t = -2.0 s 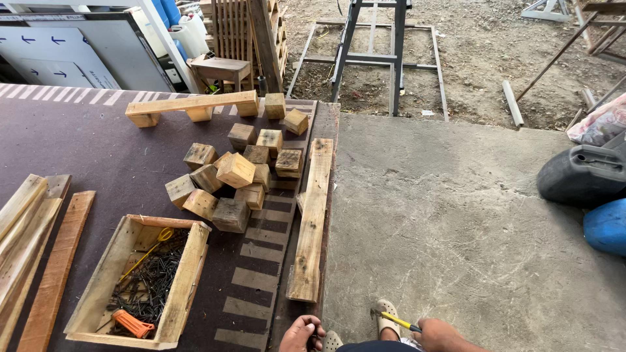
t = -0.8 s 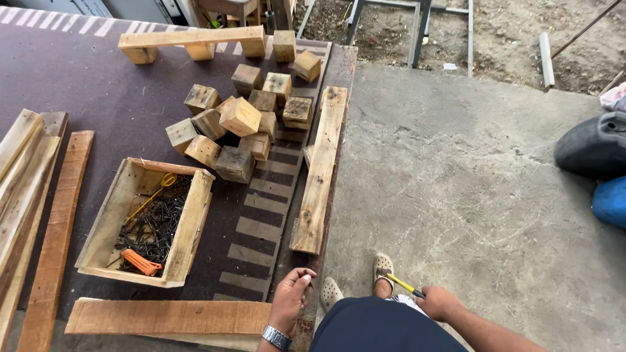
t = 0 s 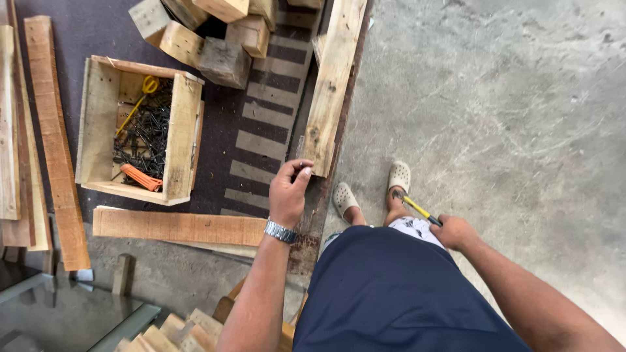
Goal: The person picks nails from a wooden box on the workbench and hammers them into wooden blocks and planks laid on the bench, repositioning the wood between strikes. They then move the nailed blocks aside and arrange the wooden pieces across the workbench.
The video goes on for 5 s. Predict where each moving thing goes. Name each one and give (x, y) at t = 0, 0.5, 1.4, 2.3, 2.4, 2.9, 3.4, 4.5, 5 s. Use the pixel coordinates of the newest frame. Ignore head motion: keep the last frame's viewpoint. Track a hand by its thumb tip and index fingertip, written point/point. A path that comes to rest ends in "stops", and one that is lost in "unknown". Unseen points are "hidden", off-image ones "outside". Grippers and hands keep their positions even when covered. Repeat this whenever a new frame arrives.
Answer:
claw hammer with yellow and black handle: (417, 207) (404, 201) (370, 157) (374, 156) (379, 153) (377, 157) (359, 154) (403, 157) (383, 150)
left hand: (307, 168)/(311, 164) (317, 148)/(318, 141) (324, 146)/(326, 140) (324, 146)/(324, 142) (325, 147)/(320, 137) (334, 162)/(296, 138) (336, 163)/(297, 140) (335, 163)/(297, 138) (336, 164)/(296, 128)
right hand: (428, 226)/(437, 224) (419, 223)/(427, 223) (388, 189)/(393, 180) (389, 187)/(396, 184) (393, 186)/(399, 182) (391, 189)/(398, 185) (379, 184)/(388, 179) (390, 179)/(396, 175) (392, 188)/(391, 195)

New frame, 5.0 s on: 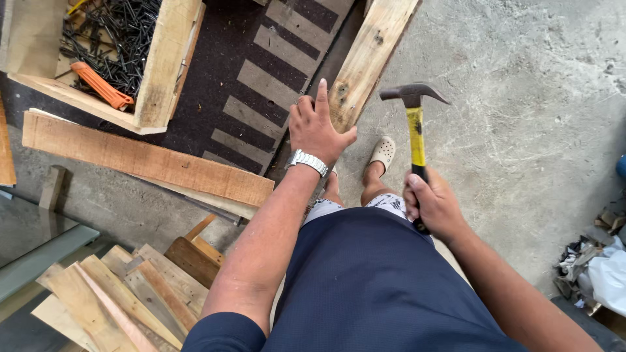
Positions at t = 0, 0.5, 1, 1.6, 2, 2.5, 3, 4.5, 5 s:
claw hammer with yellow and black handle: (416, 132) (404, 145) (399, 142) (396, 142) (390, 144) (391, 144) (388, 146) (388, 139) (408, 132)
left hand: (352, 133)/(320, 78) (351, 132)/(326, 79) (350, 131)/(316, 78) (349, 130)/(315, 91) (348, 132)/(315, 92) (348, 132)/(314, 91) (347, 132)/(314, 84) (353, 131)/(325, 81) (355, 130)/(325, 81)
right hand: (413, 176)/(408, 183) (401, 176)/(394, 187) (397, 177)/(393, 186) (395, 176)/(392, 185) (391, 178)/(388, 187) (391, 179)/(388, 187) (389, 180)/(388, 190) (404, 175)/(415, 175) (416, 173)/(425, 174)

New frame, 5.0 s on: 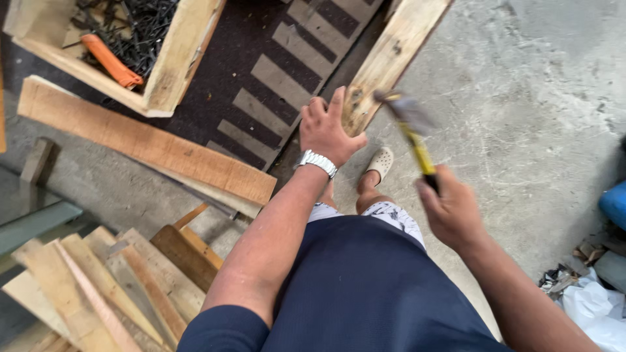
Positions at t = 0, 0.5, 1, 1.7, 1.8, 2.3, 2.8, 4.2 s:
claw hammer with yellow and black handle: (416, 145) (497, 170) (395, 145) (389, 145) (404, 148) (394, 136) (396, 137) (403, 107)
left hand: (363, 137)/(340, 85) (363, 139)/(341, 87) (362, 140)/(340, 86) (361, 139)/(340, 86) (362, 137)/(339, 84) (361, 136)/(340, 85) (361, 141)/(338, 86) (333, 130)/(327, 123)
right hand: (419, 186)/(428, 188) (446, 187)/(447, 190) (408, 182)/(421, 187) (405, 182)/(416, 179) (406, 174)/(414, 173) (404, 172)/(417, 175) (410, 163)/(419, 165) (430, 136)/(437, 140)

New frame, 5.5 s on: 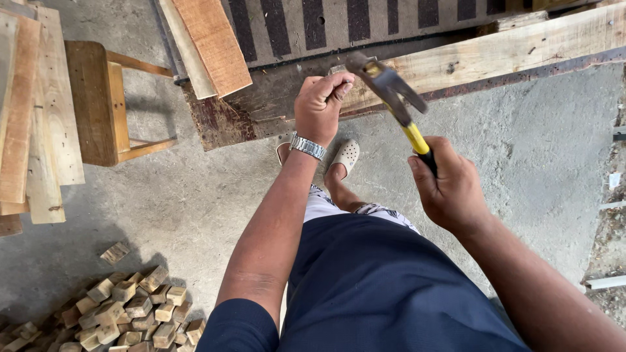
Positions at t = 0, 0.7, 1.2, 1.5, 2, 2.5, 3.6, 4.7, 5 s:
claw hammer with yellow and black handle: (407, 123) (403, 117) (423, 113) (399, 102) (510, 102) (439, 118) (395, 105) (421, 107) (388, 115)
left hand: (350, 87)/(349, 80) (365, 117)/(341, 56) (363, 117)/(346, 64) stops
right hand: (410, 153)/(417, 143) (415, 158)/(423, 152) (425, 154)/(430, 147) (419, 154)/(428, 152) (453, 150)/(444, 151) (424, 143)/(431, 147) (407, 144)/(423, 153) (418, 130)/(425, 135) (402, 145)/(416, 146)

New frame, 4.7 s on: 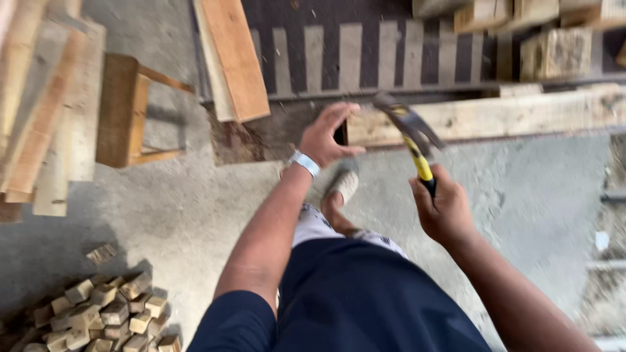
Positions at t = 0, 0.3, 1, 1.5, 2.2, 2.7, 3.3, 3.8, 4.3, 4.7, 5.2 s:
claw hammer with yellow and black handle: (416, 152) (386, 154) (432, 264) (410, 302) (532, 171) (543, 169) (546, 170) (545, 170) (546, 170) (513, 171) (514, 161)
left hand: (365, 152)/(355, 106) (363, 152)/(354, 105) (498, 146)/(515, 84) (496, 133)/(504, 86) (477, 139)/(489, 87) (454, 141)/(467, 89) (453, 140)/(463, 85) (449, 138)/(462, 86) stops
right hand: (411, 171)/(418, 177) (397, 183)/(409, 185) (424, 278)/(423, 286) (400, 307)/(394, 318) (520, 198)/(507, 199) (535, 192)/(520, 195) (540, 192)/(524, 195) (540, 192)/(524, 195) (541, 192)/(523, 194) (511, 196)/(495, 199) (509, 182)/(493, 185)

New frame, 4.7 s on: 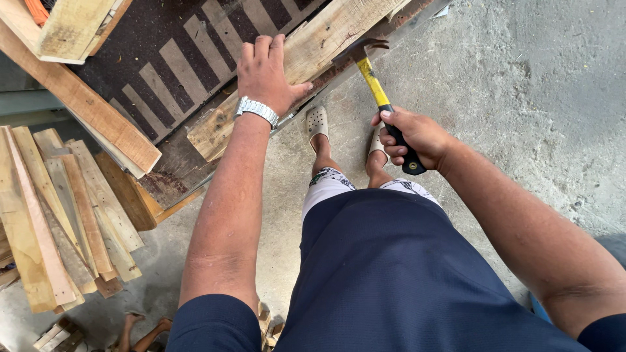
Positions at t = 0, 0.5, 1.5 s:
claw hammer with yellow and black handle: (375, 86) (371, 75) (362, 77)
right hand: (386, 113)/(376, 124) (377, 100)/(367, 111) (371, 97)/(362, 109)

